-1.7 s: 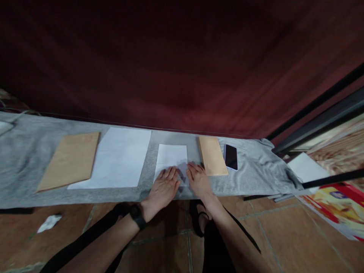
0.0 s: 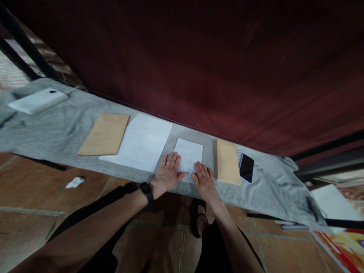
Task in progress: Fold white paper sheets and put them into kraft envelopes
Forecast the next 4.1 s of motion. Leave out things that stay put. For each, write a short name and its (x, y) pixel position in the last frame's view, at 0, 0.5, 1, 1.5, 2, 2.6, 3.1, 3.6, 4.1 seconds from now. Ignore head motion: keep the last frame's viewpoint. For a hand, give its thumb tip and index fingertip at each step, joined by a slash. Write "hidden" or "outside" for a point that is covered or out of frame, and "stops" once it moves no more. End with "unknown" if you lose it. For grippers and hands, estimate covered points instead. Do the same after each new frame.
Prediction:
left hand: (185, 173)/(179, 158) (186, 158)/(188, 149) (187, 156)/(187, 146) (185, 153)/(183, 142) (187, 155)/(186, 146) (189, 167)/(190, 157) (183, 177)/(186, 164) (184, 181)/(184, 164) (189, 178)/(190, 167)
right hand: (193, 176)/(195, 165) (190, 159)/(190, 151) (191, 156)/(193, 150) (193, 156)/(199, 148) (191, 154)/(194, 147) (193, 155)/(197, 148) (187, 174)/(190, 164) (194, 177)/(197, 166) (193, 173)/(196, 162)

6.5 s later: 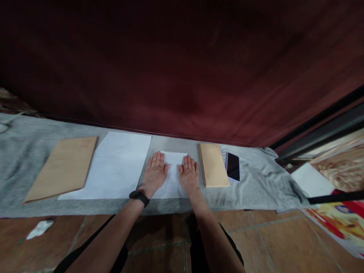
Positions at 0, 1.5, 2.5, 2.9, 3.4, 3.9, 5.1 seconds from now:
left hand: (167, 166)/(162, 155) (170, 199)/(174, 187) (162, 197)/(173, 186) (161, 199)/(172, 189) (164, 201)/(169, 184) (182, 179)/(184, 168) (169, 167)/(169, 156)
right hand: (180, 167)/(186, 158) (183, 201)/(182, 185) (180, 199)/(177, 184) (190, 197)/(180, 186) (184, 199)/(174, 187) (182, 200)/(176, 187) (177, 166)/(179, 158)

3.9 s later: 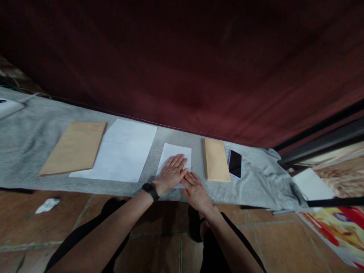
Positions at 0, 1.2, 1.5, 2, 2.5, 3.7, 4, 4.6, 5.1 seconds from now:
left hand: (185, 170)/(187, 160) (173, 157)/(173, 148) (171, 157)/(168, 147) (174, 181)/(175, 168) (165, 192)/(172, 180) (164, 174)/(165, 174) (166, 170)/(165, 172) (165, 163)/(162, 168) (165, 161)/(163, 164)
right hand: (184, 189)/(178, 177) (181, 157)/(183, 150) (184, 157)/(190, 149) (179, 173)/(181, 162) (195, 183)/(187, 173) (191, 178)/(189, 182) (191, 174)/(190, 175) (192, 167)/(192, 168) (193, 165)/(194, 166)

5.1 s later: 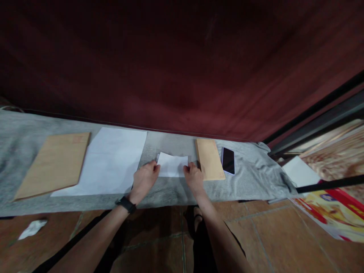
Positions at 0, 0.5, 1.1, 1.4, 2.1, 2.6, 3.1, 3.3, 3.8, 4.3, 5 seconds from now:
left hand: (158, 166)/(156, 170) (158, 165)/(156, 168) (158, 166)/(156, 165) (159, 165)/(157, 162) (172, 170)/(169, 158) (166, 169)/(161, 158) (162, 170)/(160, 158) (164, 170)/(160, 158) (179, 182)/(179, 169) (183, 193)/(180, 175) (180, 193)/(181, 178)
right hand: (186, 168)/(188, 168) (186, 167)/(189, 164) (170, 171)/(173, 161) (171, 171)/(174, 160) (177, 171)/(179, 160) (180, 171)/(185, 161) (164, 177)/(166, 165) (170, 175)/(173, 163) (183, 171)/(179, 162) (182, 167)/(180, 160) (173, 169)/(171, 161)

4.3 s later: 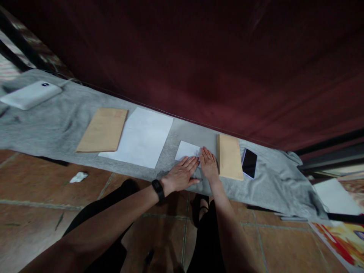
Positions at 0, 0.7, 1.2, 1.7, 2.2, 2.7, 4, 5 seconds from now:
left hand: (199, 181)/(199, 164) (197, 180)/(199, 167) (196, 180)/(199, 168) (194, 178)/(197, 170) (183, 168)/(184, 155) (196, 166)/(200, 155) (188, 157)/(187, 146) (186, 154)/(182, 143)
right hand: (201, 158)/(200, 150) (194, 156)/(192, 149) (199, 154)/(202, 147) (193, 158)/(193, 149) (192, 170)/(199, 158) (194, 170)/(202, 160) (197, 159)/(197, 150) (200, 160)/(204, 150)

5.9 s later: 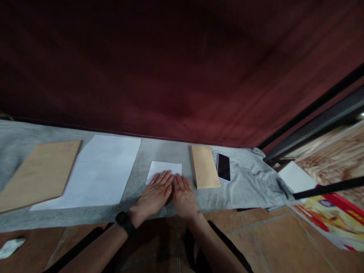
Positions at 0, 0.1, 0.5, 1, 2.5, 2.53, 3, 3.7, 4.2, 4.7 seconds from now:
folded white paper sheet: (165, 174) (165, 173) (165, 173) (165, 173) (166, 173) (166, 173) (172, 165) (166, 178) stops
left hand: (169, 186)/(174, 177) (168, 184)/(175, 177) (177, 179)/(182, 173) (177, 175)/(182, 167) (152, 173)/(147, 159) (153, 172)/(147, 158) (164, 174)/(161, 165) (152, 176)/(151, 157) (155, 175)/(153, 155) (155, 177)/(154, 157)
right hand: (175, 190)/(172, 177) (173, 194)/(173, 180) (167, 199)/(172, 186) (170, 199)/(173, 186) (163, 189)/(168, 174) (165, 187)/(168, 173) (177, 171)/(173, 169) (184, 182)/(183, 174) (162, 188)/(163, 176) (164, 187)/(167, 174)

